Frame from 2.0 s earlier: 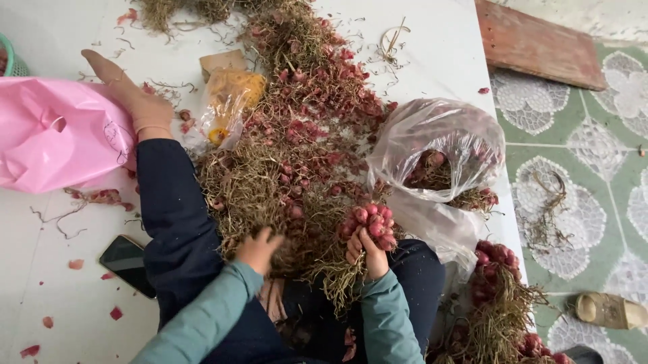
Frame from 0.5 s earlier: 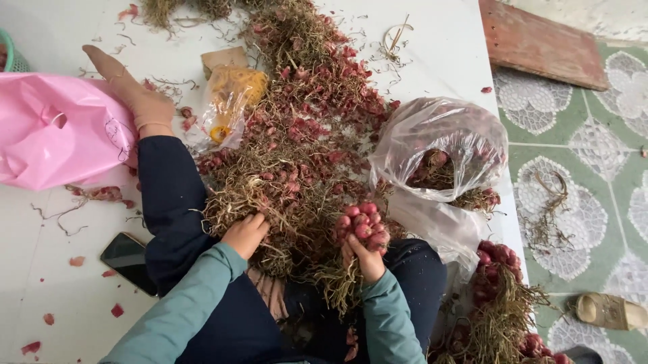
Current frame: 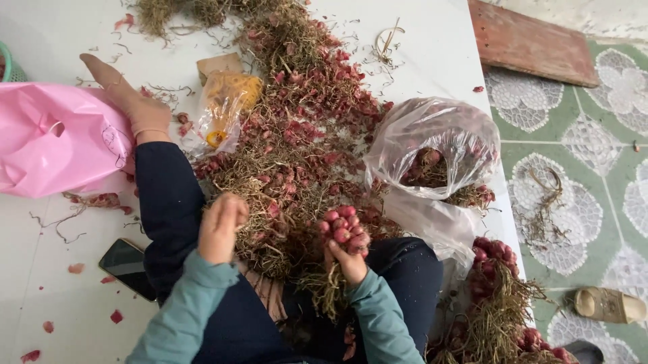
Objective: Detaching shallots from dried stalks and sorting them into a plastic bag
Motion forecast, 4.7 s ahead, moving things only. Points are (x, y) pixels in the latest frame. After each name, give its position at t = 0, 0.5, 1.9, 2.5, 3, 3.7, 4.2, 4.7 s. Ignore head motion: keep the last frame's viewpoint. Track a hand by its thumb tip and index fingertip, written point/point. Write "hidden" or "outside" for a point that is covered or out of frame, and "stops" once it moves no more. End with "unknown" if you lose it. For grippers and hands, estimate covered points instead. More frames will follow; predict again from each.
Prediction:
bunch of red shallots with dried stalks: (342, 235) (336, 235) (376, 223) (367, 223) (355, 223) (346, 224) (349, 226) (356, 227)
tangle of dried stalks with shallots: (258, 217) (258, 217) (249, 206) (265, 222) stops
left hand: (240, 200)/(253, 208) (332, 236)/(324, 232) (272, 192)/(277, 183) (273, 177)/(273, 164) (248, 182)/(247, 160) (291, 204)/(292, 202) (315, 215)/(318, 190) (343, 236)/(344, 240)
right hand: (323, 237)/(330, 219) (312, 247)/(325, 223) (377, 224)/(368, 232) (364, 224)/(355, 231) (348, 225)/(345, 225) (339, 225)/(340, 220) (340, 226)/(339, 219) (356, 228)/(349, 212)

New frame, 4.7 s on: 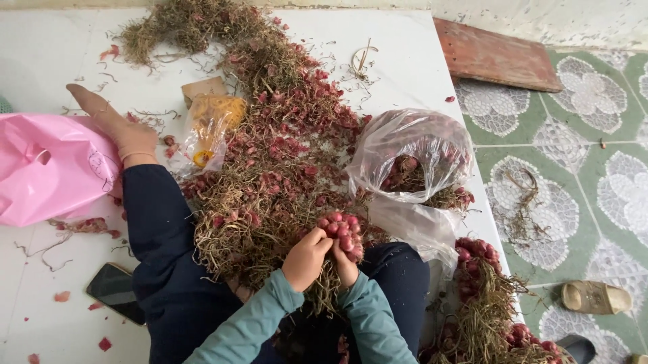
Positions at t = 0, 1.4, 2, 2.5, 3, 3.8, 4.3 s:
bunch of red shallots with dried stalks: (341, 236) (341, 231) (344, 234) (382, 233) (373, 234) (357, 230) (342, 236)
tangle of dried stalks with shallots: (241, 233) (241, 233) (241, 233) (234, 219) (243, 243) (265, 239) (255, 219)
left hand: (329, 244)/(329, 247) (278, 217)/(275, 213) (326, 249)/(322, 240) (251, 240)/(249, 229) (261, 272)/(272, 261) (266, 205)/(269, 190) (291, 230)/(285, 228)
right hand: (342, 237)/(334, 222) (337, 230)/(333, 239) (328, 236)/(330, 226) (394, 228)/(380, 237) (372, 229)/(363, 230) (353, 225)/(347, 230) (327, 236)/(325, 238)

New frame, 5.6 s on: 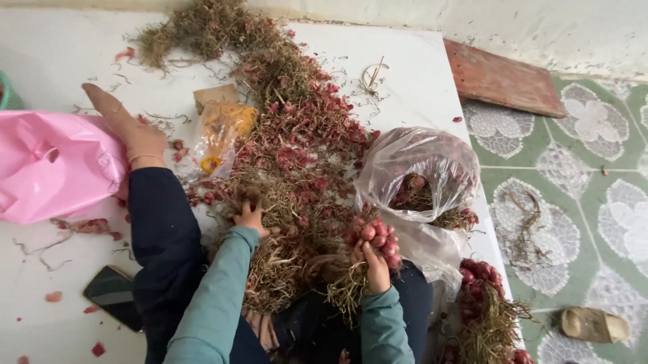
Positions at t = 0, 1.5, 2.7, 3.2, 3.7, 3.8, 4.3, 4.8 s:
bunch of red shallots with dried stalks: (373, 243) (366, 246) (341, 251) (328, 254) (343, 249) (346, 249) (350, 247) (390, 249)
tangle of dried stalks with shallots: (263, 227) (249, 244) (248, 248) stops
left hand: (279, 226)/(258, 200) (282, 242)/(286, 236) (321, 268)/(318, 257) (303, 240)/(313, 226) (313, 302)/(310, 298) (290, 316)/(290, 313) (330, 271)/(325, 245) (255, 268)/(251, 266)
right hand: (368, 237)/(360, 246) (363, 244)/(355, 247) (328, 260)/(319, 258) (322, 265)/(319, 246) (341, 253)/(332, 250) (342, 255)/(334, 251) (349, 257)/(345, 254) (388, 247)/(379, 261)

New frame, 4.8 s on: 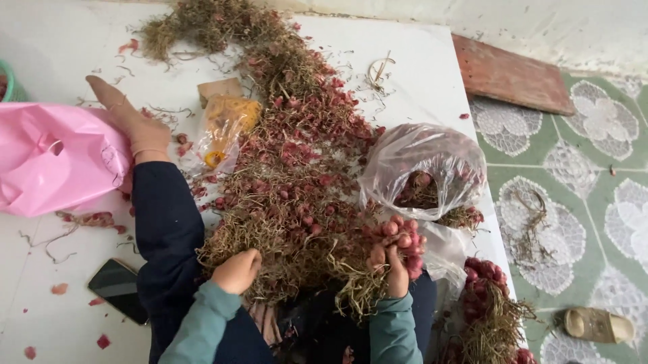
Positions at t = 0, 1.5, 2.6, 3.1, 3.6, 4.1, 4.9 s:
bunch of red shallots with dried stalks: (395, 247) (340, 257) (352, 247) (350, 246) (350, 246) (345, 246) (342, 247)
tangle of dried stalks with shallots: (253, 245) (249, 248) (263, 258) (254, 258) stops
left hand: (260, 263)/(256, 261) (331, 234)/(325, 235) (254, 222)/(252, 215) (270, 216)/(262, 204) (268, 220)/(267, 215) (269, 214)/(264, 202) (332, 252)/(327, 259)
right hand: (394, 245)/(384, 258) (326, 263)/(323, 269) (346, 247)/(339, 251) (344, 247)/(337, 251) (342, 247)/(337, 252) (338, 249)/(333, 253) (333, 247)/(324, 262)

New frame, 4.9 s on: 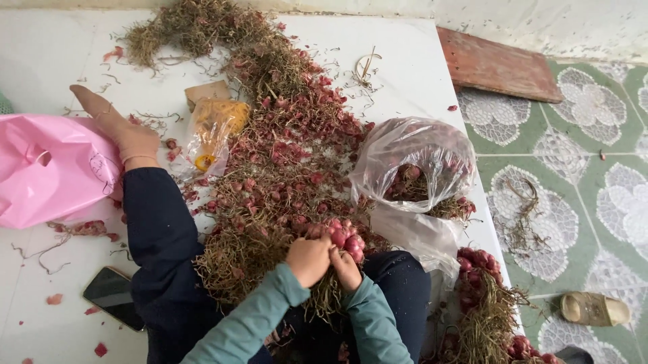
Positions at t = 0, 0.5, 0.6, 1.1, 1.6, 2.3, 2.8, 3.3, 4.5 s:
bunch of red shallots with dried stalks: (339, 243) (360, 236) (369, 237) (345, 241) (336, 239) (343, 243) (344, 249) (331, 239) (317, 286)
yellow rubber band: hidden hidden hidden (212, 159) (209, 156) hidden hidden hidden (305, 270)
left hand: (330, 248)/(325, 255) (309, 270)/(314, 267) (290, 274)/(295, 273) (209, 164)/(207, 158) (211, 162)/(206, 164) (323, 255)/(320, 232) (328, 251)/(326, 236) (331, 277)/(330, 275) (304, 252)/(294, 259)
right hand: (330, 243)/(322, 258) (361, 235)/(362, 226) (377, 233)/(373, 233) (348, 245)/(338, 250) (334, 245)/(328, 258) (334, 253)/(327, 260) (327, 247)/(335, 230) (335, 232)/(327, 224) (322, 283)/(324, 293)

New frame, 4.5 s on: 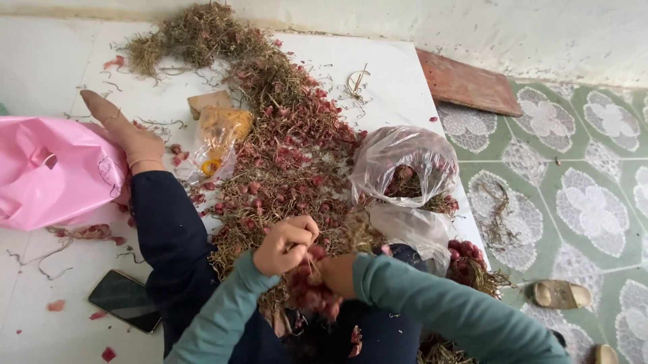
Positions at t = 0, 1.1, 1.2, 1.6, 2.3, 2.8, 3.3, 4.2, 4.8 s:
bunch of red shallots with dried stalks: (316, 283) (330, 269) (327, 276) (336, 209) (339, 217) (337, 221) (367, 225) outside (499, 358)
left hand: (308, 249)/(299, 255) (332, 238)/(321, 243) (331, 239)/(321, 243) (319, 222)/(315, 235) (338, 229)/(332, 227) (344, 216)/(342, 204) (366, 280)/(347, 242) (329, 334)/(352, 321) (259, 238)/(246, 207)
right hand: (316, 283)/(318, 292) (342, 256)/(341, 251) (336, 262)/(332, 266) (352, 211)/(356, 210) (354, 235)/(354, 227) (347, 230)/(349, 227) (360, 257)/(362, 232) outside (374, 285)/(380, 246)

